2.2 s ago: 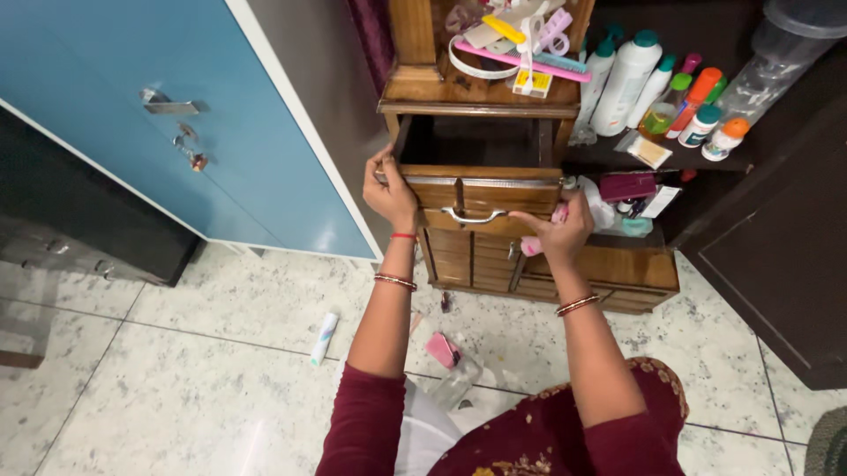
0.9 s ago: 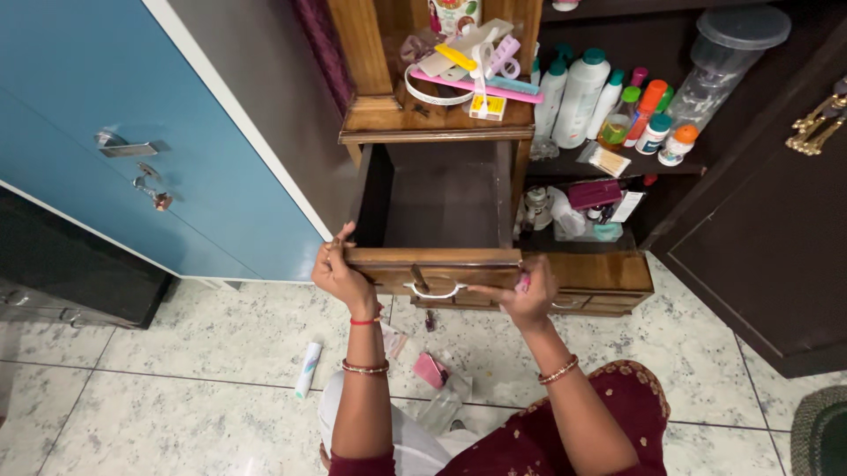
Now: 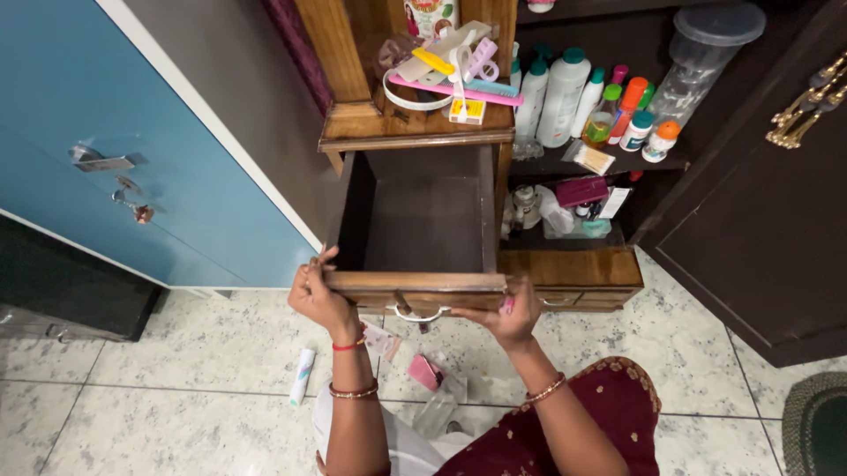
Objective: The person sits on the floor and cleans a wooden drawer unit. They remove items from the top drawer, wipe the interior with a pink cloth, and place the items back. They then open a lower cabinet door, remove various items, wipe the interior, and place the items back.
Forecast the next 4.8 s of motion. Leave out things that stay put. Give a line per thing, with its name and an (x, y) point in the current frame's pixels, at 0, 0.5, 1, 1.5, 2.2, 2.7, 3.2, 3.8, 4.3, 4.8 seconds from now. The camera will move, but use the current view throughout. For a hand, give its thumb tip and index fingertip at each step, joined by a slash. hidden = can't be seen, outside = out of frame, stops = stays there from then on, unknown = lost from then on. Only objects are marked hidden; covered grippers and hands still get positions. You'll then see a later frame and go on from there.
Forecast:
wooden drawer with metal handle: (417, 254) (416, 240) (428, 205) (439, 165) (427, 155) (432, 204) (430, 158) (428, 192) (423, 184) (437, 207)
pink polka-dot cloth: (508, 304) (504, 290) (513, 237) (514, 178) (506, 203) (523, 226) (501, 208) (507, 211) (521, 174) (521, 98)
left hand: (310, 260)/(328, 275) (308, 247)/(329, 259) (331, 196)/(343, 195) (369, 127)/(319, 117) (445, 164)/(434, 169) (455, 242)/(440, 250) (449, 163)/(442, 167) (443, 202)/(437, 207) (439, 191)/(423, 197) (413, 81)/(414, 76)
right hand: (456, 311)/(496, 281) (452, 296)/(497, 271) (468, 240)/(511, 207) (464, 167)/(527, 146) (507, 149)/(512, 145) (513, 152)/(515, 148) (512, 151)/(514, 155) (510, 163)/(510, 161) (533, 124)/(538, 130) (539, 34)/(543, 41)

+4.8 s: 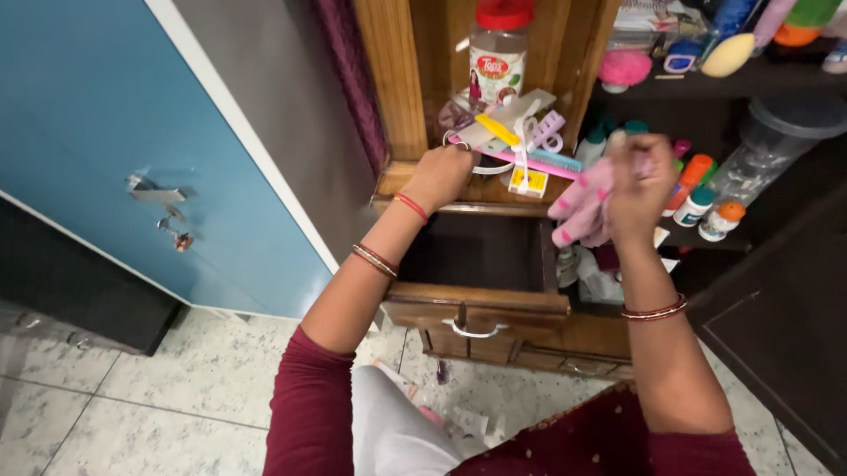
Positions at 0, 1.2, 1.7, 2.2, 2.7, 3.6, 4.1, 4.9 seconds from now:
pink polka-dot cloth: (586, 205) (572, 193) (616, 189) (568, 209) (553, 209) (576, 201) (573, 207) (568, 209)
yellow matchbox: (528, 182) (552, 140) (476, 242) (440, 278) stops
flat beige strip with white ribbon: (510, 118) (510, 118) (510, 118) (524, 108) (519, 112) (531, 112) (536, 104) (534, 103)
left hand: (467, 167)/(469, 162) (556, 171)/(564, 131) (491, 240)/(491, 225) (521, 120)/(495, 100) (506, 112)/(500, 105) (518, 129)/(522, 111) (514, 142)/(507, 109) (502, 121)/(511, 103)
right hand: (612, 145)/(614, 150) (602, 107)/(593, 116) (695, 137)/(677, 148) (627, 177)/(628, 186) (558, 172)/(572, 171) (595, 160)/(610, 147) (557, 151)/(566, 111) (546, 167)/(531, 143)

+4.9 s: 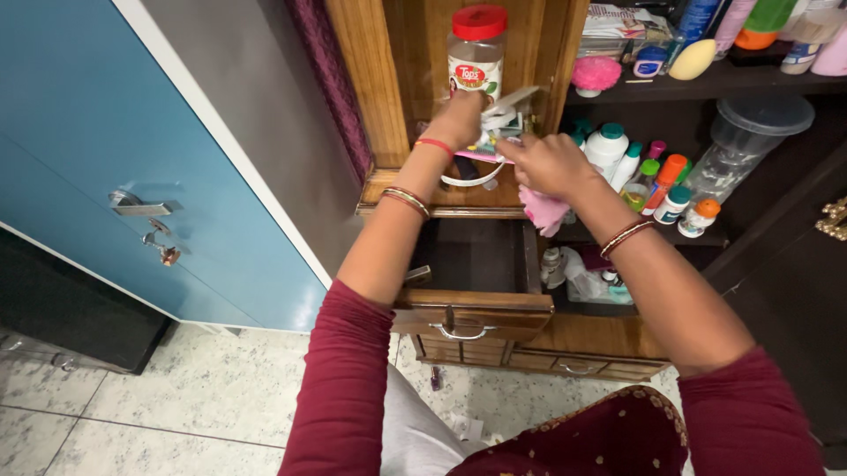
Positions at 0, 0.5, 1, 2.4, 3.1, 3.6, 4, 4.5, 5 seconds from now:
pink polka-dot cloth: (543, 208) (540, 184) (520, 196) (530, 257) (624, 263) (564, 266) (584, 242) (579, 267) (549, 345)
pink comb: (479, 155) (461, 140) (426, 163) (437, 294) (445, 281) stops
light blue comb: (524, 159) (524, 159) (524, 159) (524, 159) (524, 159) (486, 195) (509, 190) (501, 224) (464, 281)
yellow-handled comb: hidden hidden (400, 104) hidden (445, 306) stops
flat beige strip with white ribbon: (506, 106) (477, 42) (458, 57) (435, 296) hidden hidden hidden hidden hidden
lilac hair clip: (515, 131) (512, 130) (501, 145) (470, 274) (483, 259) stops
white and teal ointment tube: hidden hidden hidden (439, 188) (439, 188) (448, 175) (467, 170) stops
left hand: (475, 124)/(483, 107) (450, 81)/(456, 57) (432, 109)/(446, 70) (412, 330)/(420, 303) (443, 248)/(453, 238) (431, 204)/(435, 177) (417, 167)/(428, 157) (438, 261)/(421, 262) (463, 281)/(454, 274)
right hand: (519, 167)/(503, 144) (509, 145)/(504, 117) (490, 150)/(491, 137) (509, 320)/(478, 278) (613, 192)/(618, 183) (519, 225)/(537, 197) (564, 197)/(565, 183) (568, 230)/(565, 216) (503, 306)/(491, 288)

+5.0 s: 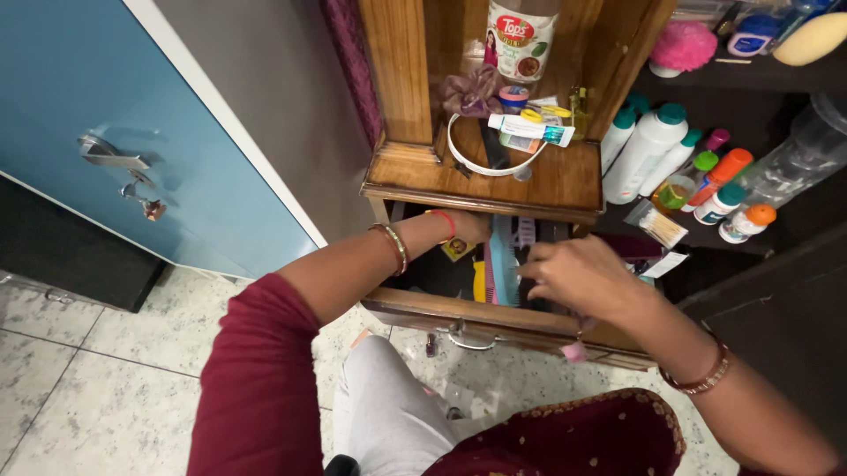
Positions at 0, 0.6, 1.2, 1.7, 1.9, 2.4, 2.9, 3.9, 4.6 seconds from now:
pink polka-dot cloth: (578, 337) (603, 297) (596, 270) (595, 245) (600, 243) (587, 292) (586, 233) (594, 218) (636, 226)
light blue comb: (504, 262) (508, 279) stops
white and teal ointment tube: (529, 130) (529, 130) (529, 130) (521, 146) (544, 159) (512, 281) (512, 281) hidden hidden
white headband: (491, 165) (491, 165) (491, 165) (491, 165) (491, 165) (505, 168) (471, 199) (422, 270) (422, 270)
mauve satin scrunchie: (471, 91) (471, 91) (471, 91) (471, 91) (483, 107) (482, 87) (485, 99) (470, 286) (470, 286)
small clear plastic pouch: hidden hidden hidden hidden hidden hidden (539, 120) (548, 140) (621, 150)
small yellow-handled scissors: (543, 114) (543, 114) (543, 114) (543, 114) (543, 114) (543, 114) (543, 114) (543, 114) (549, 134)
small round blue and pink tin: (513, 97) (513, 97) (513, 97) (513, 97) (513, 97) (513, 97) (513, 97) (513, 97) (516, 120)
left hand: (488, 251)/(478, 241) (499, 276)/(500, 244) (505, 252)/(503, 244) (475, 171)/(490, 153) (456, 137)/(481, 96) (494, 106)/(494, 96) (464, 107)/(474, 96) (476, 142)/(493, 122) (524, 146)/(532, 123)
right hand: (534, 289)/(524, 267) (567, 263)/(567, 238) (576, 212)/(582, 194) (548, 160)/(542, 128) (569, 176)/(568, 154) (542, 246)/(536, 228) (550, 154)/(537, 113) (583, 137)/(577, 130) (651, 147)/(647, 141)

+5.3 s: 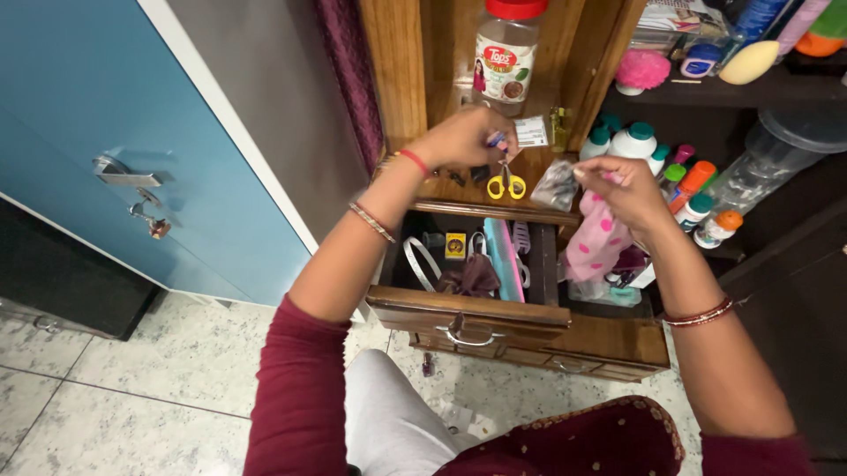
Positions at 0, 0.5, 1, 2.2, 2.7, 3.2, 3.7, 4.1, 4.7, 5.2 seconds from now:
wooden drawer with metal handle: (471, 291) (471, 291) (471, 291) (471, 291) (471, 291) (471, 291) (471, 291) (471, 291) (458, 255) (470, 222)
pink polka-dot cloth: (598, 235) (564, 262) (576, 293) (570, 268) (572, 215) (570, 267) (553, 257) (579, 310) (548, 322) (541, 275)
small clear plastic pouch: (556, 185) (488, 284) (488, 284) hidden hidden hidden hidden hidden hidden hidden
small yellow-handled scissors: (506, 181) (502, 184) (507, 223) hidden hidden hidden hidden hidden hidden hidden
white printed card: (529, 132) (529, 132) (529, 132) (475, 193) (443, 224) (443, 224) hidden hidden hidden hidden
small green and orange packet: (495, 146) (495, 146) (495, 146) (495, 146) (498, 141) (474, 241) (440, 248) (440, 248) hidden hidden
small yellow glass bottle: (559, 128) (559, 128) (559, 128) (501, 184) (455, 268) (455, 268) (455, 268) hidden hidden hidden
black-handled knife: (466, 146) (466, 146) (466, 146) (466, 146) (466, 146) (466, 146) (463, 194) (458, 259) (458, 259) hidden
left hand: (498, 162)/(508, 156) (440, 202)/(449, 194) (439, 187)/(450, 185) (453, 149)/(466, 139) (456, 151)/(467, 140) (455, 152)/(467, 135) (454, 155)/(464, 141) (452, 224)/(463, 219) (454, 277)/(448, 239) (455, 203)/(454, 174)
right hand: (577, 179)/(572, 174) (512, 218)/(509, 182) (521, 256)/(508, 242) (522, 219)/(498, 197) (511, 149)/(512, 128) (498, 209)/(498, 192) (475, 203)/(464, 182) (525, 259)/(521, 229) (514, 293)/(597, 224) (516, 217)/(579, 179)

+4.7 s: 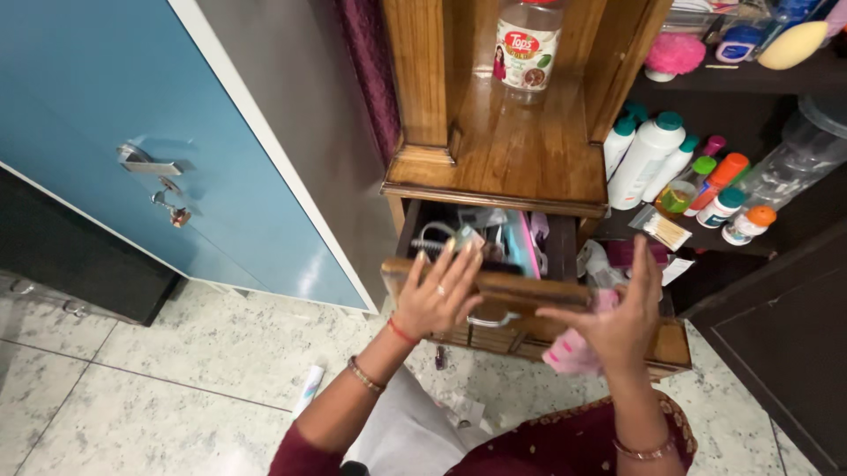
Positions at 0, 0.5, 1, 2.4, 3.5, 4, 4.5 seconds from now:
wooden drawer with metal handle: (490, 271) (498, 233) (499, 222) hidden hidden hidden hidden
pink polka-dot cloth: (580, 341) (569, 287) (570, 277) outside (496, 315) (519, 452) outside
wooden cabinet door: (474, 336) (474, 336) (474, 336) (439, 370) (422, 338) (428, 342) (426, 345)
white bag with red hearts: hidden hidden hidden (495, 324) (484, 277) (500, 383) (512, 460)
left hand: (480, 290)/(475, 250) (480, 210)/(480, 180) (476, 206)/(473, 178) (468, 410)/(423, 377) (453, 437)/(431, 422) (451, 431)/(424, 416) (445, 406)/(416, 397)
right hand: (544, 308)/(637, 238) (543, 225)/(611, 187) (547, 216)/(599, 237) (470, 454)/(471, 436) (504, 275)/(500, 285) (524, 403)/(528, 418) outside/(587, 457)

